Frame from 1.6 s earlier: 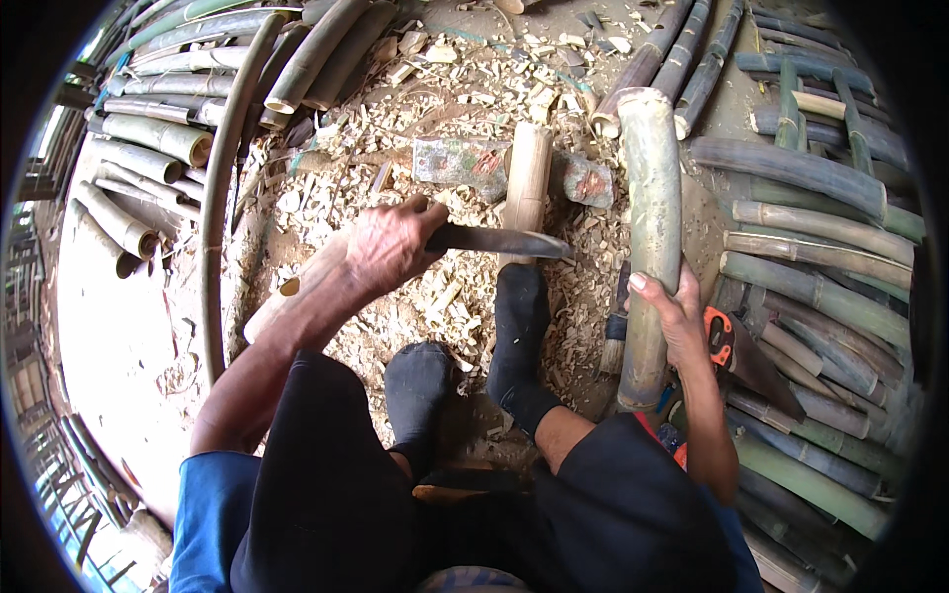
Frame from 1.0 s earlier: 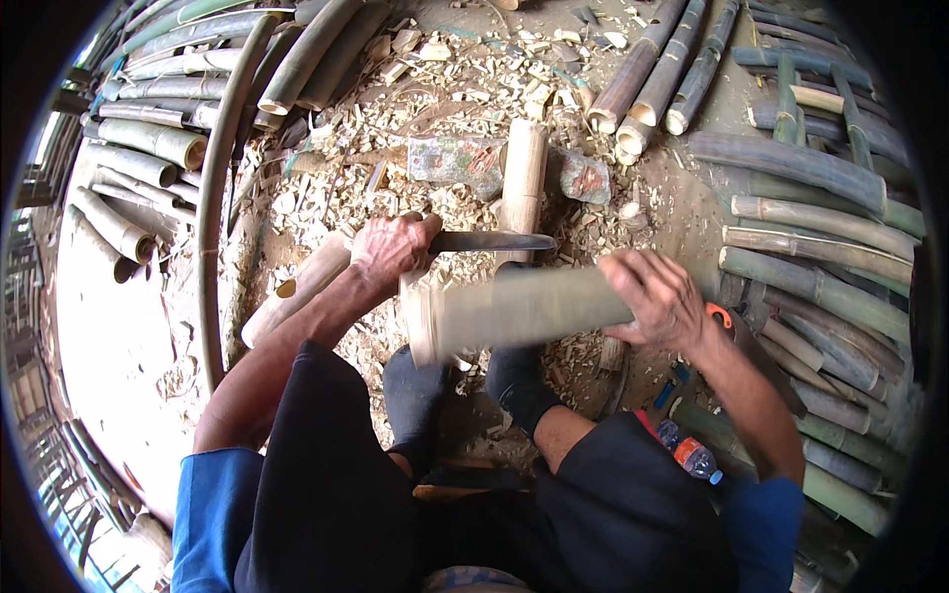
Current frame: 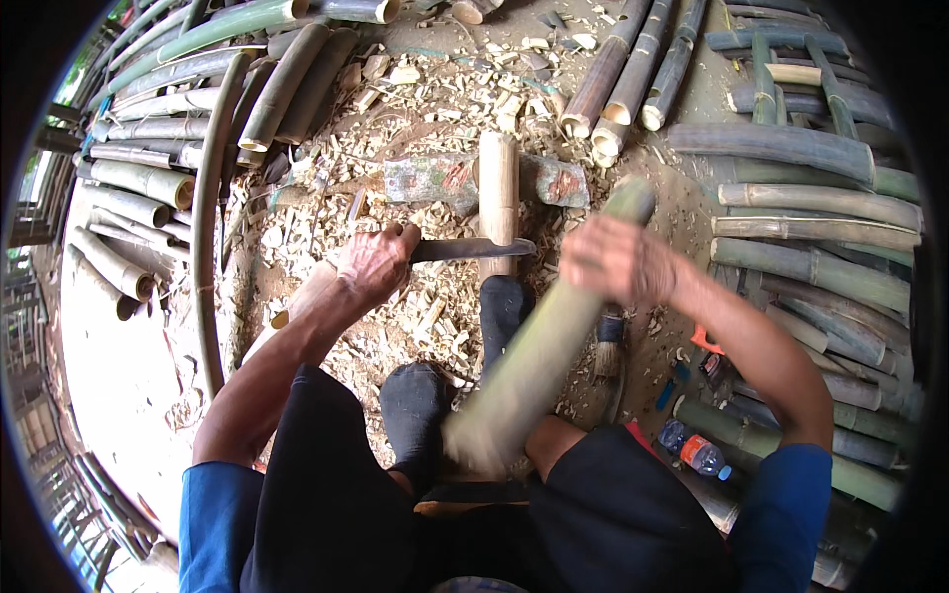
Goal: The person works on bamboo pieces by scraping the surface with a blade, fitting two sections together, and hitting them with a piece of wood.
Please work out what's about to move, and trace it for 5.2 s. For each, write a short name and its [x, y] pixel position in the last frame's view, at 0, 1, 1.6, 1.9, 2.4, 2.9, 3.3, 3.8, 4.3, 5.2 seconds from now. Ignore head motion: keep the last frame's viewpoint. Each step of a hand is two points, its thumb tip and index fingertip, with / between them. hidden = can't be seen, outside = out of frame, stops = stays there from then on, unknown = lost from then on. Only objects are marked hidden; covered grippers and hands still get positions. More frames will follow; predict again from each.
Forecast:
machete with dark handle: [452, 249] [418, 127] [471, 277] [458, 200] [463, 200] [458, 202] [465, 198] [461, 201] [455, 204] [453, 261]
thick green bamboo mallet: [556, 326] [652, 196] [636, 214] [635, 204] [618, 207] [574, 224] [563, 207] [549, 225] [549, 240] [618, 224]
left hand: [406, 249]/[405, 242] [417, 167]/[421, 177] [447, 269]/[426, 272] [442, 213]/[409, 222] [445, 209]/[410, 217] [446, 214]/[410, 212] [449, 208]/[426, 205] [448, 212]/[435, 204] [450, 213]/[456, 197] [422, 274]/[410, 256]
right hand: [595, 282]/[569, 252] [639, 240]/[646, 194] [619, 260]/[631, 212] [616, 254]/[635, 199] [607, 266]/[625, 198] [583, 271]/[606, 209] [573, 260]/[600, 193] [561, 261]/[575, 201] [562, 274]/[576, 211] [604, 262]/[616, 209]

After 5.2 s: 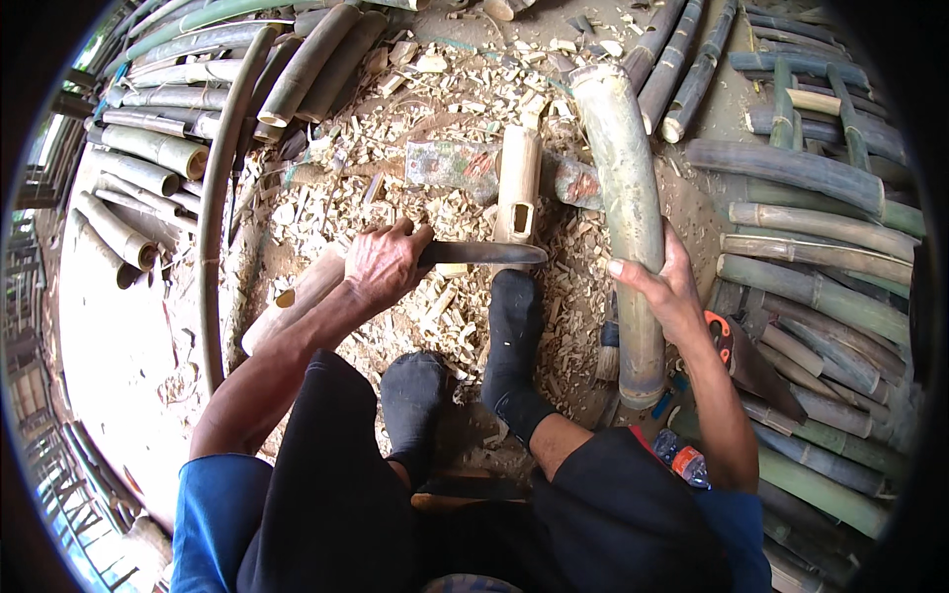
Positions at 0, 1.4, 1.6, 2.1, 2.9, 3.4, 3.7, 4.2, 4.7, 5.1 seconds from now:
machete with dark handle: [463, 254] [461, 234] [455, 229] [459, 228] [458, 140] [452, 188] [449, 189] [448, 194] [445, 193] [481, 200]
thick green bamboo mallet: [633, 230] [557, 283] [583, 232] [563, 304] [651, 170] [621, 214] [609, 218] [587, 222] [564, 254] [620, 234]
left hand: [431, 264]/[420, 244] [414, 230]/[412, 225] [412, 227]/[411, 226] [415, 223]/[410, 223] [447, 181]/[433, 181] [433, 194]/[406, 196] [429, 196]/[400, 200] [429, 200]/[398, 197] [430, 203]/[392, 201] [464, 214]/[424, 222]
right hand: [618, 266]/[631, 214] [588, 278]/[567, 237] [598, 256]/[576, 218] [591, 270]/[568, 236] [629, 231]/[649, 167] [605, 263]/[632, 193] [592, 272]/[626, 197] [572, 270]/[607, 192] [566, 289]/[588, 215] [608, 276]/[637, 206]

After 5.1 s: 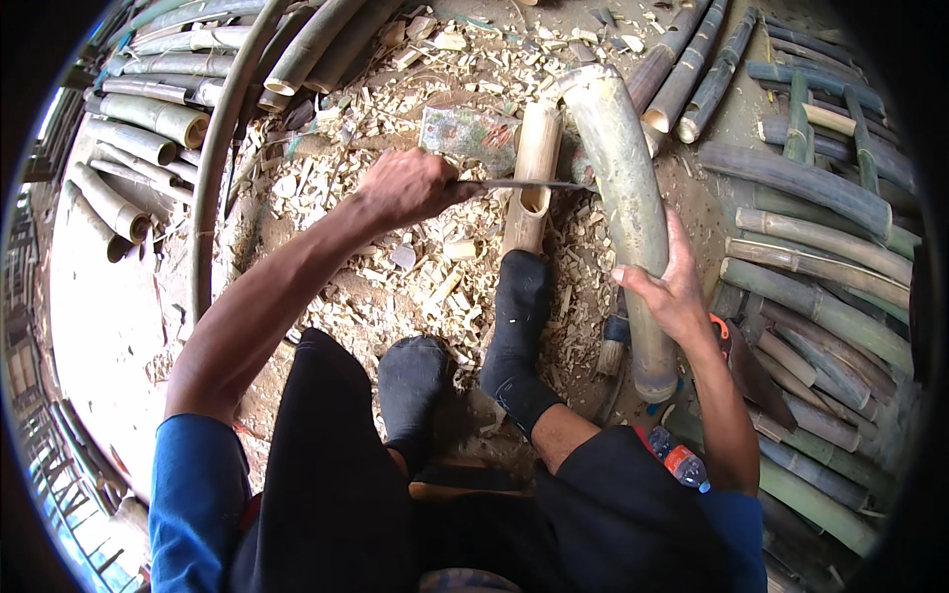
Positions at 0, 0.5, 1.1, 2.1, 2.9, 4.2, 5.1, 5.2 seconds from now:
machete with dark handle: [497, 184] [502, 178] [496, 178] [468, 184] [474, 170] [450, 181] [457, 199] [450, 193]
thick green bamboo mallet: [638, 230] [658, 259] [644, 291] [639, 240] [620, 226] [588, 243] [591, 238] [583, 247]
left hand: [479, 197]/[435, 202] [482, 187]/[443, 189] [473, 185]/[437, 183] [451, 198]/[411, 196] [453, 179]/[422, 173] [447, 188]/[401, 182] [423, 204]/[439, 171] [420, 199]/[433, 171]
right hand: [623, 271]/[656, 203] [641, 303]/[676, 234] [637, 322]/[665, 259] [625, 281]/[655, 224] [600, 259]/[635, 205] [582, 273]/[607, 214] [599, 274]/[577, 217] [597, 282]/[582, 215]

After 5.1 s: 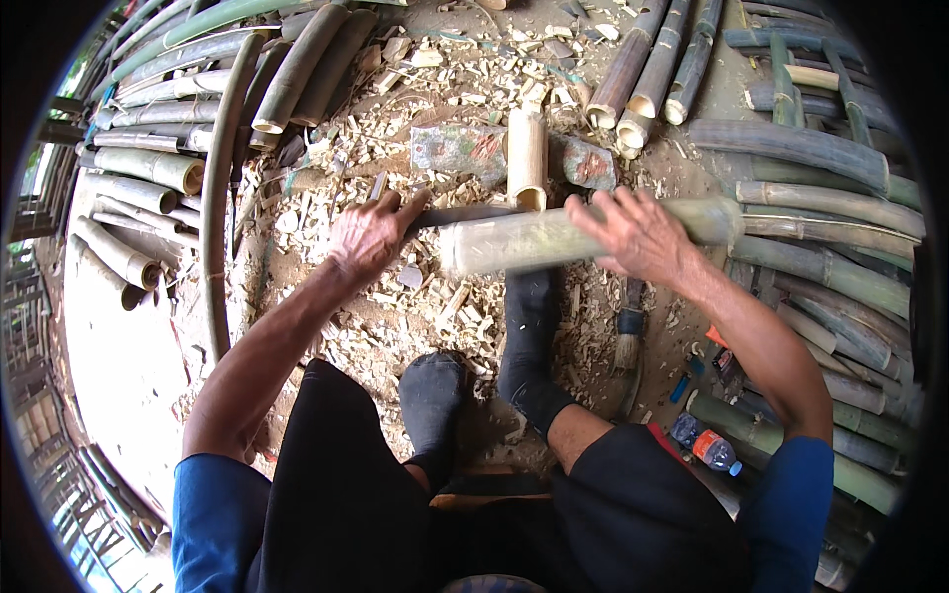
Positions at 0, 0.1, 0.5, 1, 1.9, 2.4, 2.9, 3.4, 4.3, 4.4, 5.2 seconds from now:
machete with dark handle: [449, 215] [442, 210] [469, 225] [474, 219] [488, 192] [487, 191] [480, 219] [353, 136] [326, 155] stops
thick green bamboo mallet: [586, 234] [579, 245] [573, 299] [621, 233] [638, 266] [653, 257] [590, 289] [671, 248] stops
pale bamboo tube with carved hole: [526, 181] [526, 181] [526, 181] [526, 181] [526, 181] [526, 181] [526, 181] [526, 181] [526, 181] [526, 181] [526, 210]
small bamboo offcut ring: [632, 208] [632, 208] [632, 208] [632, 208] [632, 208] [632, 208] [632, 208] [632, 208] [635, 193] [662, 137] [586, 130]
left hand: [417, 224]/[427, 190] [413, 220]/[422, 191] [433, 239]/[451, 198] [432, 225]/[451, 198] [473, 204]/[443, 206] [468, 199]/[447, 204] [457, 235]/[462, 194] [351, 173]/[329, 140] [440, 150]/[435, 87] [429, 175]/[448, 111] [445, 194]/[458, 140]
right hand: [600, 269]/[568, 216] [598, 278]/[573, 213] [599, 320]/[569, 260] [634, 261]/[608, 209] [633, 297]/[649, 246] [634, 296]/[660, 243] [625, 307]/[621, 246] [655, 250]/[681, 231] [630, 196]/[643, 168] [634, 148]/[660, 134] [506, 215]/[543, 206]

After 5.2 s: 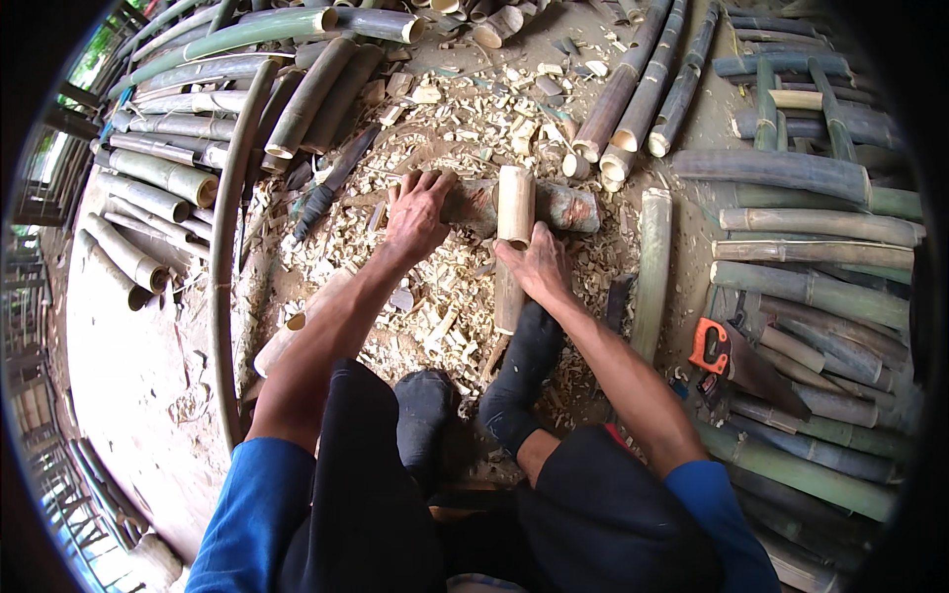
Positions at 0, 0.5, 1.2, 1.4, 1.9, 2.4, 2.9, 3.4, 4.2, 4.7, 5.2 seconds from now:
curved carving knife with wrapped handle: [615, 308] [620, 355] [601, 373] [567, 278] [542, 255] [551, 153] [559, 252] [561, 321] [497, 319] [495, 275] [508, 315]
left hand: [441, 224]/[454, 174] [368, 261]/[360, 223] [535, 350]/[600, 297] [606, 364]/[661, 323] [587, 323]/[632, 274] [565, 234]/[530, 168] [591, 302]/[595, 214] [572, 325]/[605, 270] [488, 393]/[459, 337] [433, 303]/[432, 294] [479, 367]/[461, 353]
right hand: [496, 245]/[531, 238] [593, 309]/[626, 294] [598, 344]/[610, 318] [566, 326]/[573, 299] [571, 301]/[568, 278] [553, 235]/[553, 225] [580, 296]/[573, 270] [560, 304]/[555, 285] [525, 294]/[506, 311] [507, 282]/[484, 285] [513, 284]/[501, 297]

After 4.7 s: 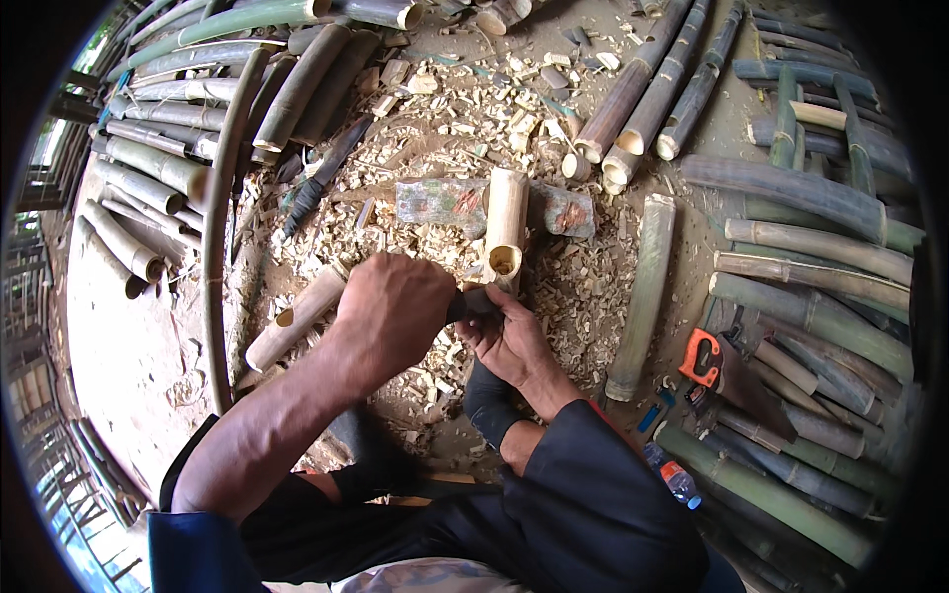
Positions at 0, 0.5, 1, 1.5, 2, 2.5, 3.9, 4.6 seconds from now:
curved carving knife with wrapped handle: [467, 304] [481, 334] [465, 311] [509, 341] [443, 313] [445, 305] [465, 269] [493, 342]
left hand: [413, 311]/[413, 302] [460, 371]/[445, 354] [409, 330]/[408, 315] [514, 382]/[492, 366] [424, 347]/[409, 333] [416, 332]/[404, 321] [428, 269]/[420, 271] [486, 381]/[463, 373]
right hand: [494, 287]/[470, 290] [500, 288]/[488, 299] [493, 290]/[469, 295] [511, 286]/[505, 310] [476, 274]/[461, 281] [479, 270]/[464, 276] [501, 259]/[483, 259] [501, 299]/[497, 319]

